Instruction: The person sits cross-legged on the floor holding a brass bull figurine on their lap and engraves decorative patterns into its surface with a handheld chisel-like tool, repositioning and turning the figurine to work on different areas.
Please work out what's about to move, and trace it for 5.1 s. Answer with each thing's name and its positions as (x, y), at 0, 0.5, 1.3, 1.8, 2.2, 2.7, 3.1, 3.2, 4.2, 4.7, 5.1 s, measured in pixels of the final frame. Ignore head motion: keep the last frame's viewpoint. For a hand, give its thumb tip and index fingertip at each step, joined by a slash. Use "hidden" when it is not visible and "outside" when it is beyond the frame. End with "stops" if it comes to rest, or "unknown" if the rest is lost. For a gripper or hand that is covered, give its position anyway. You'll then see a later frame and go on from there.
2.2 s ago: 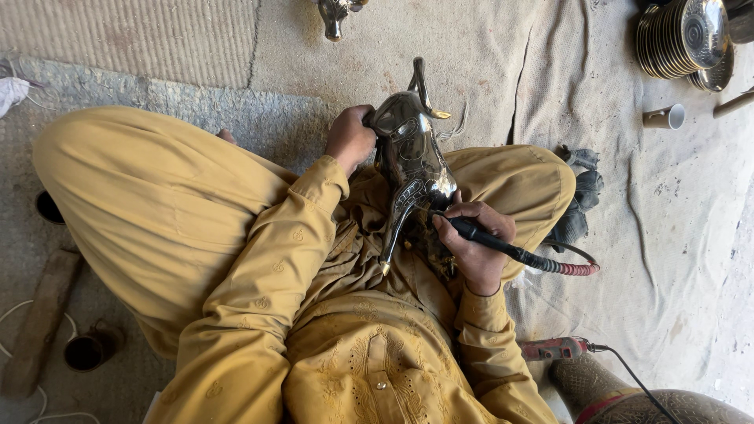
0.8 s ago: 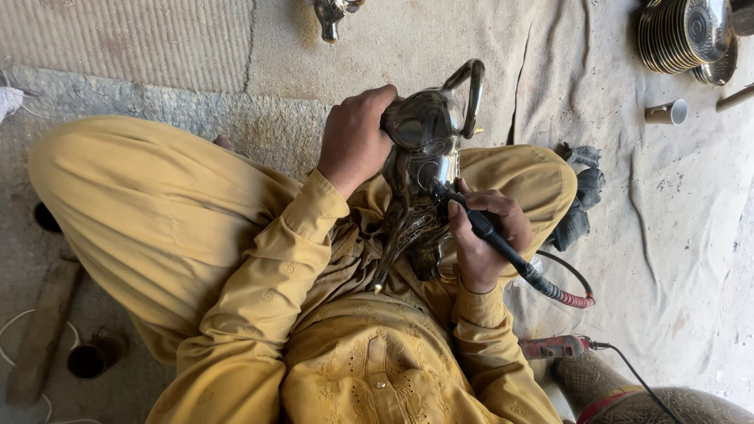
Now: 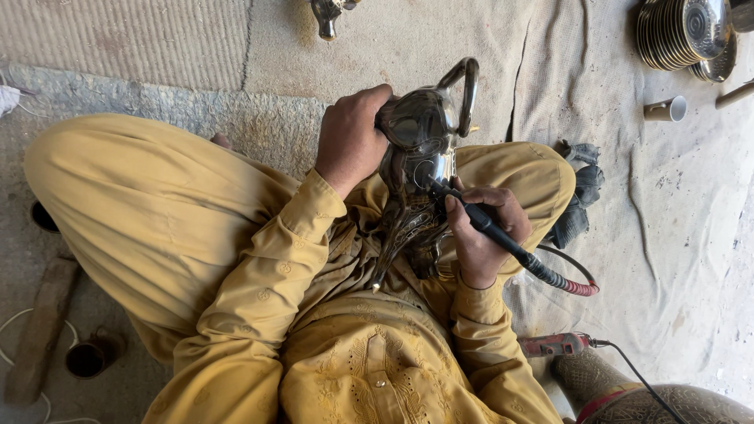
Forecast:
black engraving handpiece with flexible shaft: (490, 228) (494, 228) (490, 224) (494, 228) (495, 229) (496, 228) (496, 222) (495, 222) (499, 219) (498, 202) (499, 199)
right hand: (452, 197)/(468, 199) (455, 191)/(471, 196) (448, 194)/(466, 193) (453, 197)/(465, 198) (455, 197)/(467, 199) (460, 196)/(474, 200) (457, 188)/(472, 192) (457, 188)/(472, 192) (464, 181)/(478, 187) (466, 166)/(479, 170) (463, 163)/(476, 166)

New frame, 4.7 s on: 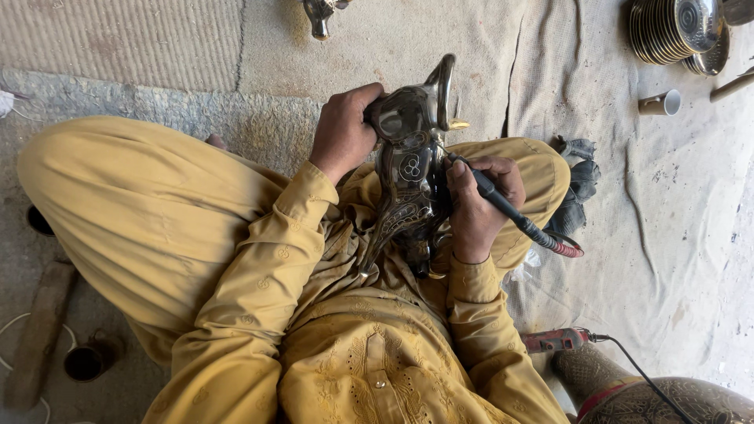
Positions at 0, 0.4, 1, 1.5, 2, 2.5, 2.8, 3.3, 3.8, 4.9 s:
right hand: (462, 163)/(475, 167) (459, 160)/(472, 162) (461, 163)/(474, 167) (452, 166)/(466, 172) (460, 168)/(471, 173) (456, 174)/(467, 177) (464, 173)/(474, 175) (453, 180)/(463, 181) (459, 181)/(468, 184) (448, 187)/(458, 187)

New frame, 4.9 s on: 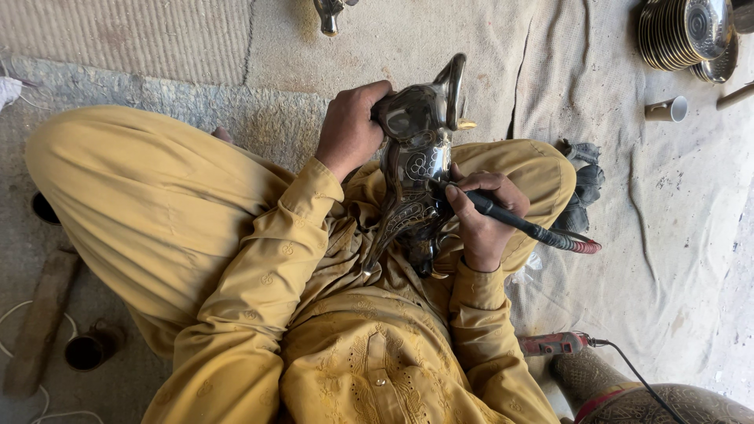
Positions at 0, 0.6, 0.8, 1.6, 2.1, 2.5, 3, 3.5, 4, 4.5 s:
right hand: (452, 187)/(462, 187) (454, 190)/(466, 193) (457, 189)/(468, 193) (450, 188)/(463, 189) (452, 187)/(464, 186) (452, 187)/(466, 186) (451, 181)/(463, 181) (453, 177)/(468, 178) (458, 178)/(471, 180) (470, 175)/(483, 179)

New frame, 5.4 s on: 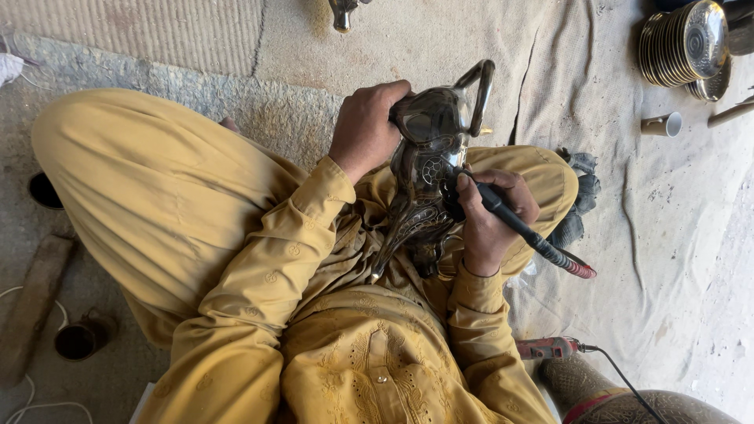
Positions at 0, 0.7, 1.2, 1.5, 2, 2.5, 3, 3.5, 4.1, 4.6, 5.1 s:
black engraving handpiece with flexible shaft: (503, 212) (505, 211) (508, 214) (507, 216) (506, 217) (506, 221) (485, 235) (484, 230) (475, 231) (493, 225) (494, 227)
left hand: (410, 110)/(405, 106) (412, 110)/(404, 108) (411, 110)/(403, 110) (410, 110)/(404, 108) (406, 109)/(401, 107) (406, 111)/(401, 107) (386, 108)/(385, 107) stops
right hand: (463, 176)/(478, 181) (468, 174)/(480, 178) (474, 175)/(487, 182) (470, 178)/(483, 184) (470, 184)/(481, 188) (470, 189)/(482, 192) (448, 202)/(463, 206) (448, 193)/(462, 196) (435, 202)/(447, 202) (458, 191)/(471, 195) (458, 192)/(470, 198)

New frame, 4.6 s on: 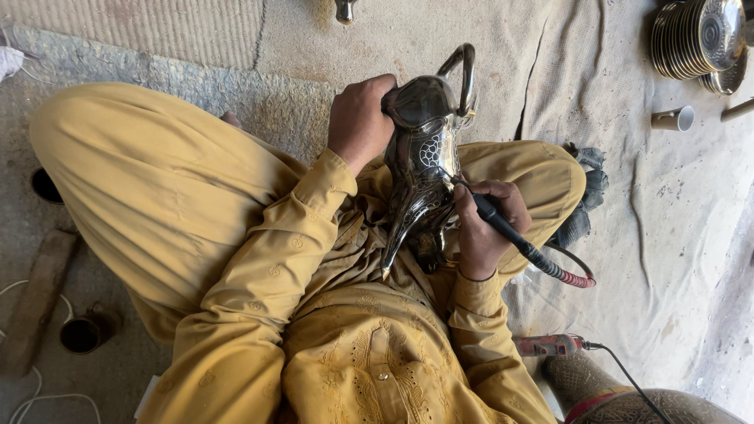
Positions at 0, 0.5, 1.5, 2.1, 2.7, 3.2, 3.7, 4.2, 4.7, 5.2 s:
right hand: (462, 186)/(475, 191) (462, 188)/(474, 194) (461, 190)/(473, 196) (454, 186)/(467, 191) (447, 193)/(459, 195) (445, 193)/(458, 194) (456, 198)/(472, 196) (458, 190)/(473, 192) (460, 193)/(474, 196) (446, 198)/(461, 194)

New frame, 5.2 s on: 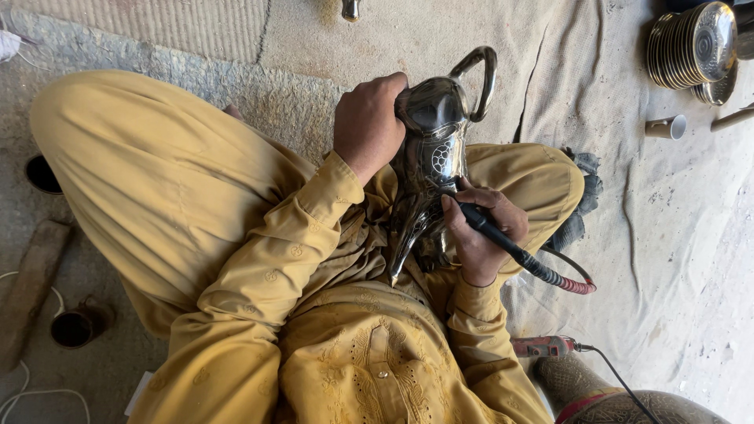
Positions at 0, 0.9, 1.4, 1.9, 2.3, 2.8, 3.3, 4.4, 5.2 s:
black engraving handpiece with flexible shaft: (488, 230) (508, 221) (510, 218) (518, 223) (512, 215) (514, 215) (514, 213) (502, 233) (495, 230)
left hand: (396, 104)/(399, 103) (410, 107)/(418, 102) (412, 106)/(419, 100) (411, 104)/(416, 102) (413, 104)/(416, 100) (411, 104)/(414, 104) (412, 103)/(415, 104) (405, 105)/(409, 103) (407, 103)/(408, 103)
right hand: (446, 198)/(461, 195) (466, 186)/(483, 187) (464, 181)/(478, 183) (475, 186)/(489, 189) (465, 182)/(478, 182) (470, 179)/(483, 183) (472, 177)/(487, 182) (461, 197)/(474, 203) (454, 193)/(468, 195)

